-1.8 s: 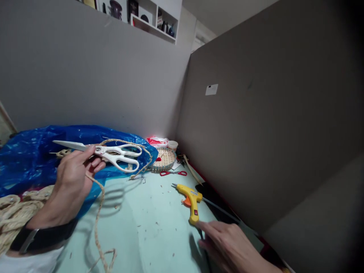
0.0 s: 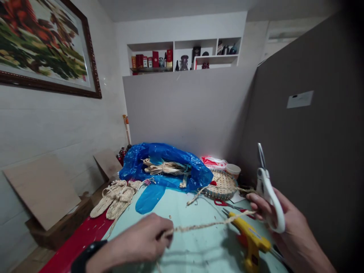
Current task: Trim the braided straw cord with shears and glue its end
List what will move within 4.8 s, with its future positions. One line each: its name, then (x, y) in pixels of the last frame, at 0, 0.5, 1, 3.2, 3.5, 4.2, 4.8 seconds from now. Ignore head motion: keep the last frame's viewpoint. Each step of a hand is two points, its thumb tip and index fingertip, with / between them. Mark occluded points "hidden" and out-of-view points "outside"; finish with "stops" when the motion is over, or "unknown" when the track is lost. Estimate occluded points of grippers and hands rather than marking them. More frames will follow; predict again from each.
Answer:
white-handled shears: (264, 177) (271, 178) (269, 180) (219, 205) (225, 203) (216, 215) (217, 211)
braided straw cord: (196, 227) (176, 136) (200, 177) (205, 227) (206, 224) (181, 191) (184, 194)
left hand: (176, 244)/(170, 250) (178, 142)/(174, 148) unknown
right hand: (248, 195)/(252, 185) (253, 190)/(259, 184) (253, 191)/(254, 183) (211, 236)/(216, 209) (214, 230)/(219, 206) (234, 234)/(223, 206) (237, 233)/(221, 202)

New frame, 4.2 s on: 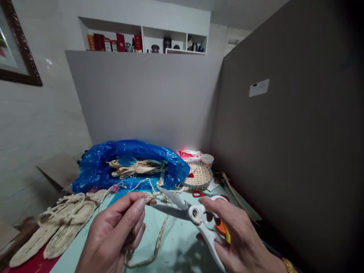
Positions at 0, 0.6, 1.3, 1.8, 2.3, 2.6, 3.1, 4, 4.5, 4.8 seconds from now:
white-handled shears: (196, 215) (196, 210) (196, 214) (195, 220) (198, 221) (198, 225) (197, 226) (200, 222) (200, 219) (210, 191)
braided straw cord: (150, 199) (154, 202) (152, 203) (160, 211) (159, 213) (157, 217) (156, 218) (151, 211) (151, 213) (157, 213)
left hand: (150, 199)/(143, 194) (155, 203)/(155, 203) (151, 200)/(151, 210) (163, 211)/(163, 223) (161, 211)/(159, 209) (157, 212)/(160, 210) (150, 213)/(154, 209) (153, 206)/(154, 215) (154, 206)/(155, 211) (158, 206)/(160, 214)
right hand: (215, 231)/(202, 203) (217, 229)/(200, 199) (220, 230)/(200, 200) (221, 235)/(198, 204) (222, 231)/(200, 202) (225, 233)/(201, 205) (222, 233)/(201, 206) (225, 228)/(204, 203) (224, 226)/(205, 203) (211, 215)/(204, 194)

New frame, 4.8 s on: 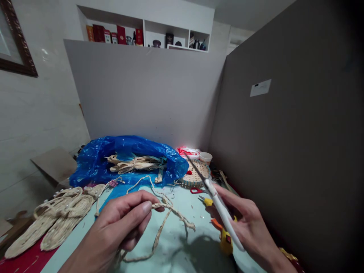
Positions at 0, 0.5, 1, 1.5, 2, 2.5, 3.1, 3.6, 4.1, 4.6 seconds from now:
white-handled shears: (209, 187) (193, 196) (213, 184) (226, 173) (222, 178) (207, 196) (215, 184) (196, 212) (196, 216) (196, 209)
braided straw cord: (158, 206) (170, 216) (178, 217) (175, 209) (177, 207) (184, 218) (175, 211) (156, 197) (156, 200) (161, 204)
left hand: (160, 199)/(161, 207) (167, 204)/(163, 220) (172, 208)/(168, 235) (160, 213)/(157, 221) (168, 222)/(169, 213) (185, 218)/(184, 224) (173, 206)/(170, 218) (152, 196)/(152, 196) (151, 204)/(154, 199) (156, 203)/(156, 204)
right hand: (209, 209)/(203, 189) (193, 253)/(189, 209) (204, 221)/(205, 193) (213, 197)/(218, 181) (208, 204)/(214, 184) (196, 227)/(200, 197) (206, 210)/(208, 192) (222, 226)/(204, 197) (220, 225)/(205, 199) (216, 221)/(201, 200)

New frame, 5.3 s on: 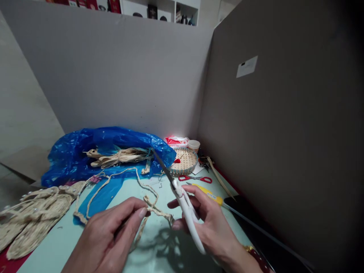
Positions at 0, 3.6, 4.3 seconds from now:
white-handled shears: (177, 187) (190, 187) (174, 192)
left hand: (151, 211)/(153, 217) (151, 204)/(149, 216) (151, 201)/(150, 212)
right hand: (166, 226)/(174, 196) (175, 219)/(181, 193) (191, 211)/(181, 197)

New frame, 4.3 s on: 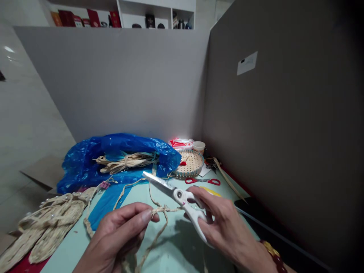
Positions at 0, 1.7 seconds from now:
white-handled shears: (180, 196) (182, 205)
right hand: (198, 215)/(187, 201) (206, 212)/(190, 195)

